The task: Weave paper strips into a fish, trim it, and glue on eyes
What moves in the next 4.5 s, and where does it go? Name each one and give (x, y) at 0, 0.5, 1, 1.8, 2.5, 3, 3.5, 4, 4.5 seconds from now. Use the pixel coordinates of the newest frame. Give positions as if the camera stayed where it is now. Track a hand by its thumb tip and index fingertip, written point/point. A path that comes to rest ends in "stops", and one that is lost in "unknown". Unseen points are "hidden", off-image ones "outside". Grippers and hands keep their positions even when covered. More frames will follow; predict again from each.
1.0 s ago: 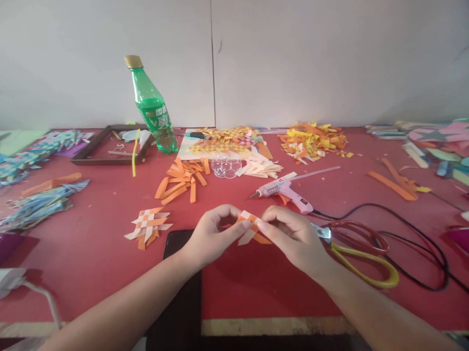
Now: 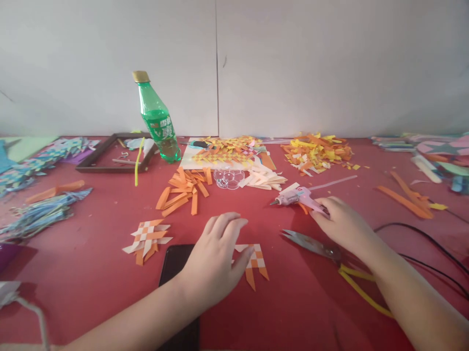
clear flower-shaped plastic container: (229, 177) (231, 176) (239, 196) (235, 226) (222, 214) (236, 227) (242, 237) (246, 241) (246, 244)
left hand: (248, 245)/(247, 223) (241, 190)/(225, 164) (244, 214)/(227, 177) (249, 248)/(231, 212) (235, 232)/(207, 198) (240, 246)/(223, 204) (247, 259)/(234, 211) (246, 267)/(237, 216) (247, 268)/(240, 218)
right hand: (315, 208)/(312, 208) (323, 205)/(316, 197) (295, 214)/(288, 210) (251, 232)/(256, 241) (262, 217)/(266, 223) (250, 204)/(244, 207) (255, 213)/(250, 220) (272, 219)/(260, 228) (263, 221)/(257, 231)

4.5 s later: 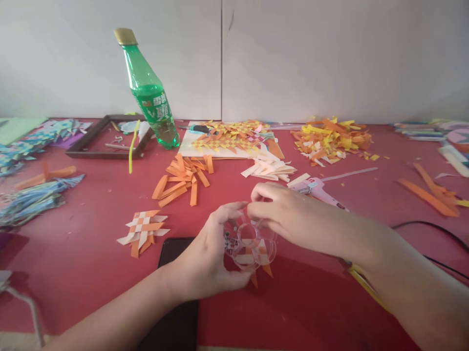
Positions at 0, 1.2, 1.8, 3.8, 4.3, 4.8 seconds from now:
orange and cream woven paper fish: (256, 255) (256, 255) (255, 257) (243, 224) stops
clear flower-shaped plastic container: (250, 241) (231, 185) stops
pink hot glue gun: (315, 187) (315, 187) (312, 189) hidden hidden (319, 254)
left hand: (249, 265)/(245, 213) (243, 199)/(224, 160) (256, 261)/(245, 247) (246, 220)/(237, 229) (244, 219)/(236, 222) (243, 219)/(237, 223)
right hand: (269, 216)/(262, 226) (287, 200)/(277, 205) (306, 202)/(299, 206) unknown

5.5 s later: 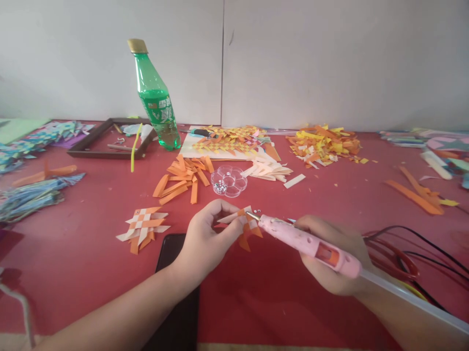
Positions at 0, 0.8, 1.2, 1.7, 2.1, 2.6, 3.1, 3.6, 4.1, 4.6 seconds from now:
orange and cream woven paper fish: (246, 222) (239, 213) (239, 212) (240, 215) (243, 217) (256, 229) (255, 232) (257, 229) (258, 232) (260, 235)
pink hot glue gun: (308, 244) (319, 202) (322, 187) (310, 194) stops
left hand: (244, 216)/(237, 222) (237, 207)/(230, 215) (238, 205)/(230, 213) (239, 206)/(231, 214) (241, 208)/(235, 217) (254, 224)/(245, 228) (259, 229)/(250, 234) (258, 230)/(252, 232) (260, 234)/(254, 237) (262, 238)/(257, 240)

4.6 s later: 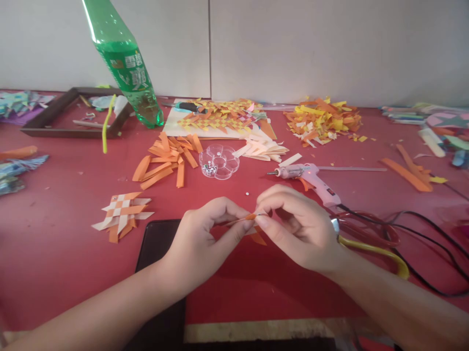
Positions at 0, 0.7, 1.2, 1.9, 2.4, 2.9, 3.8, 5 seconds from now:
orange and cream woven paper fish: (250, 219) (248, 217) (243, 222) (244, 207) (237, 198) (227, 192) (225, 198) (229, 199)
pink hot glue gun: (309, 175) (309, 175) (309, 175) (307, 174) (308, 190) (310, 220) (299, 223) hidden
tiny googly eye: hidden (256, 209) (258, 221) hidden hidden hidden hidden hidden
left hand: (253, 223)/(247, 225) (241, 205)/(245, 206) (237, 201)/(243, 197) (232, 212)/(235, 213) (231, 194)/(223, 195) (227, 189)/(221, 188) (228, 193)/(223, 197) (228, 197)/(225, 202)
right hand: (260, 217)/(259, 221) (268, 206)/(257, 200) (267, 216)/(260, 222) (307, 186)/(321, 186) unknown

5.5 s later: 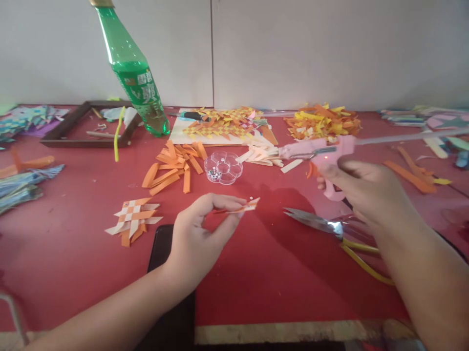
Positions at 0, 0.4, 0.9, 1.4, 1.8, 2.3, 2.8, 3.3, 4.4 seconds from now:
orange and cream woven paper fish: (243, 208) (228, 194) (233, 195) (236, 197) (249, 214) (254, 223) (254, 230) (258, 224) (261, 227)
pink hot glue gun: (322, 153) (309, 174) stops
tiny googly eye: (251, 198) (251, 198) (258, 199) (267, 200) (274, 201) (272, 208) (270, 216) (268, 225) hidden
left hand: (236, 210)/(235, 212) (227, 194)/(218, 194) (231, 194)/(222, 194) (232, 195)/(225, 197) (249, 211)/(241, 214) (254, 218)/(246, 219) (258, 222)/(249, 224) (259, 225)/(251, 224) (254, 230)/(256, 228)
right hand: (315, 163)/(321, 177) (303, 176)/(314, 188) (268, 195)/(262, 194) (258, 202)/(256, 206) (281, 200)/(276, 200) (271, 217)/(262, 214) (271, 220)/(258, 214) (271, 224)/(270, 199) (268, 231)/(268, 214)

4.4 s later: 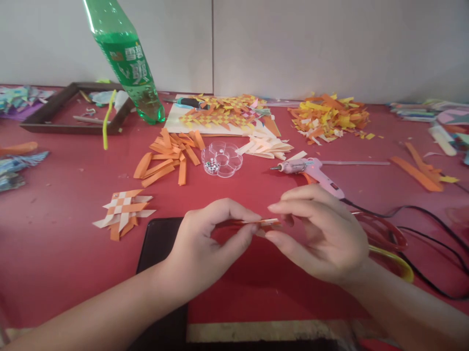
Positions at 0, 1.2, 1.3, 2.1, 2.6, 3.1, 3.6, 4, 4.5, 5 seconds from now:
orange and cream woven paper fish: (262, 224) (269, 229) (269, 229) (267, 228) (260, 223) (260, 223) (237, 194) (155, 198) (128, 205) (118, 210)
left hand: (253, 227)/(256, 225) (253, 228)/(262, 230) (253, 229)/(260, 230) (253, 227)/(260, 226) (251, 224)/(257, 222) (254, 227)/(259, 225) (237, 195)/(220, 188) (152, 197)/(139, 183) (126, 200)/(121, 185) (179, 264)/(164, 228)
right hand: (269, 228)/(269, 210) (274, 227)/(274, 227) (274, 227)/(275, 228) (272, 229)/(273, 226) (268, 231)/(269, 218) (270, 227)/(270, 222) (292, 222)/(289, 194) (330, 228)/(318, 215) (338, 229)/(328, 217) (344, 227)/(334, 219)

